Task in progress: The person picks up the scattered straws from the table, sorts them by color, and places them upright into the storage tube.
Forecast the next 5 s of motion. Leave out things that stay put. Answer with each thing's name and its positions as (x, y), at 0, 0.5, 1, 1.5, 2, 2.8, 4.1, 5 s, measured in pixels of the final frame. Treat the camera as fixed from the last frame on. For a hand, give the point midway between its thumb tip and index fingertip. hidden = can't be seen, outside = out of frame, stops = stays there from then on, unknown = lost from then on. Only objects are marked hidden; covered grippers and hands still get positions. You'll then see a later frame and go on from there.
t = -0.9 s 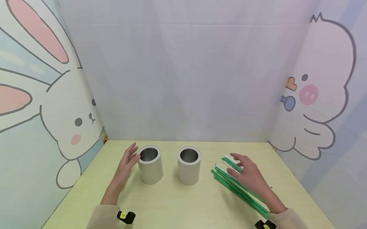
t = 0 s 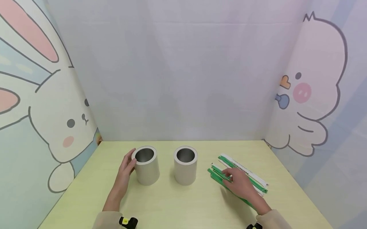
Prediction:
green wrapped straw: (235, 193) (235, 193) (236, 193) (234, 191) (226, 182) (176, 138) (144, 153) (144, 153)
right hand: (224, 180) (225, 186) (229, 189) (229, 189) (220, 178) (176, 131) (160, 139) (223, 175)

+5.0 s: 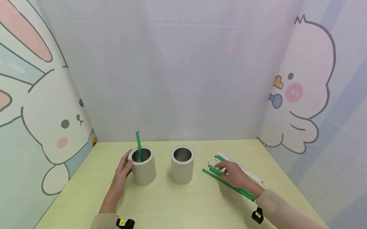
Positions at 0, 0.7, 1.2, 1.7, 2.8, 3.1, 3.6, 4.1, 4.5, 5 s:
green wrapped straw: (228, 185) (228, 184) (223, 177) (206, 153) (146, 130) (147, 138) (143, 152) stops
right hand: (219, 174) (223, 183) (219, 174) (204, 149) (144, 126) (145, 134) (150, 134) (190, 141) (216, 162) (226, 180)

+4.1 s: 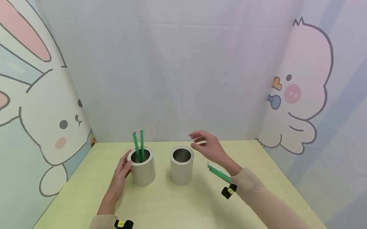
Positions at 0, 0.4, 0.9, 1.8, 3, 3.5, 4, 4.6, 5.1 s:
green wrapped straw: (235, 186) (235, 186) (235, 186) (233, 184) (171, 128) (147, 129) (145, 149) stops
right hand: (190, 142) (216, 162) (225, 181) (225, 179) (170, 122) (145, 123) (144, 139) (181, 144) (219, 159)

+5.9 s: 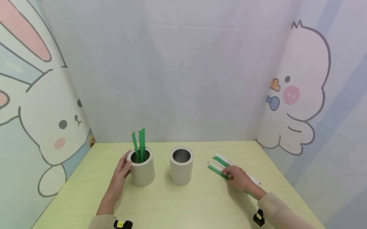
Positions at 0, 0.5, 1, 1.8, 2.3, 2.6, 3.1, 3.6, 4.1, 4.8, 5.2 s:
green wrapped straw: (232, 181) (231, 182) (222, 174) (169, 137) (146, 129) (143, 139) (140, 153) stops
green wrapped straw: (237, 172) (237, 172) (237, 172) (237, 172) (237, 172) (237, 172) (237, 172) (237, 172) (237, 172) (236, 172) (231, 163)
right hand: (227, 179) (228, 179) (217, 170) (168, 132) (144, 123) (142, 135) (149, 138) (201, 145) (231, 166) (234, 170) (229, 159)

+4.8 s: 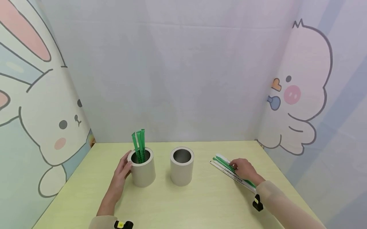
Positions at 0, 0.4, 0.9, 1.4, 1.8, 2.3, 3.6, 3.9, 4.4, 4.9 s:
green wrapped straw: (237, 172) (232, 163) (205, 145) (162, 130) (146, 129) (141, 150) hidden hidden hidden hidden
right hand: (235, 170) (230, 160) (203, 142) (162, 127) (146, 126) (142, 139) (229, 163) (232, 168) stops

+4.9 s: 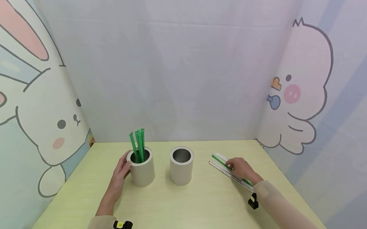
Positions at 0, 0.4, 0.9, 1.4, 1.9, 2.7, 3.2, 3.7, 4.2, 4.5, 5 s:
green wrapped straw: (232, 170) (223, 157) (181, 134) (149, 129) (141, 138) (142, 152) stops
right hand: (231, 170) (223, 156) (181, 133) (147, 127) (140, 139) (170, 129) (202, 134) (218, 145) (222, 154) (224, 159) (226, 166)

